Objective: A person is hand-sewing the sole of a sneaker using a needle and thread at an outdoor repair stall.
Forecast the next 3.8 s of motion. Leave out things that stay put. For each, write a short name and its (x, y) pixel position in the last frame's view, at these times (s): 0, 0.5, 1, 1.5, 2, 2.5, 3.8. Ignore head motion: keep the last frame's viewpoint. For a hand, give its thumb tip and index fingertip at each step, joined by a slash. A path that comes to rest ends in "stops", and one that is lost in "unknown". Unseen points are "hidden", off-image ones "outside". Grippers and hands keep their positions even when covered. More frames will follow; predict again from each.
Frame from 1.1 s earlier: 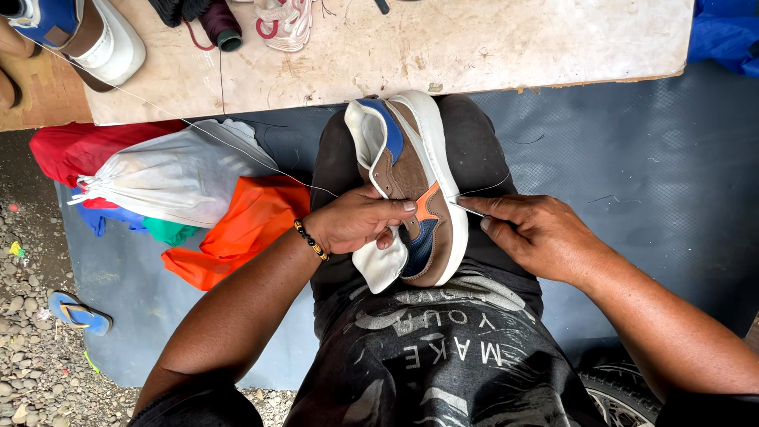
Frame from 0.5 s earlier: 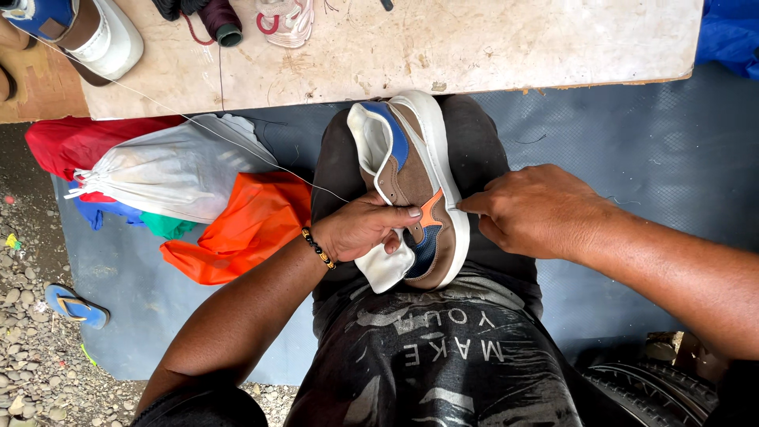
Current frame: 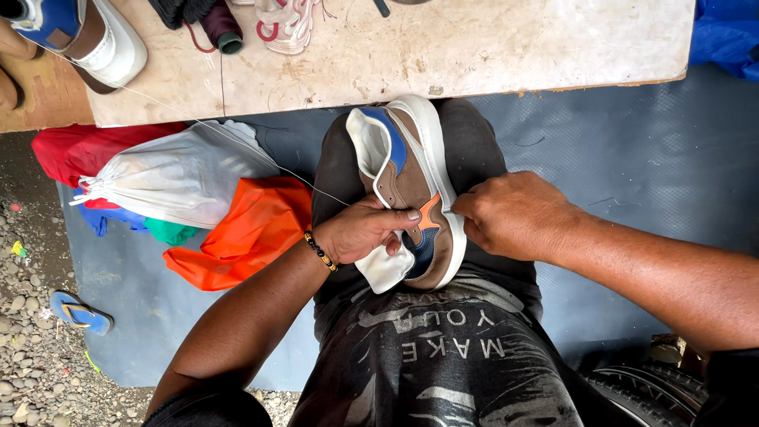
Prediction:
sewing awl needle: (451, 212) (465, 207) (465, 209) (459, 207) (463, 207) (492, 213) hidden
white sewing thread: (326, 195) (335, 231) (337, 203) (322, 173) (325, 177) (470, 212) (533, 172)
left hand: (422, 217)/(430, 202) (311, 202)/(297, 198) (313, 202)/(315, 203) (394, 183)/(404, 178) (421, 206)/(428, 200) (395, 190)/(398, 180) (332, 181)/(337, 181)
right hand: (469, 218)/(469, 219) (473, 213)/(460, 204) (471, 215)/(457, 204) (468, 213)/(464, 200) (460, 213)/(473, 205) (501, 228)/(498, 250) unknown

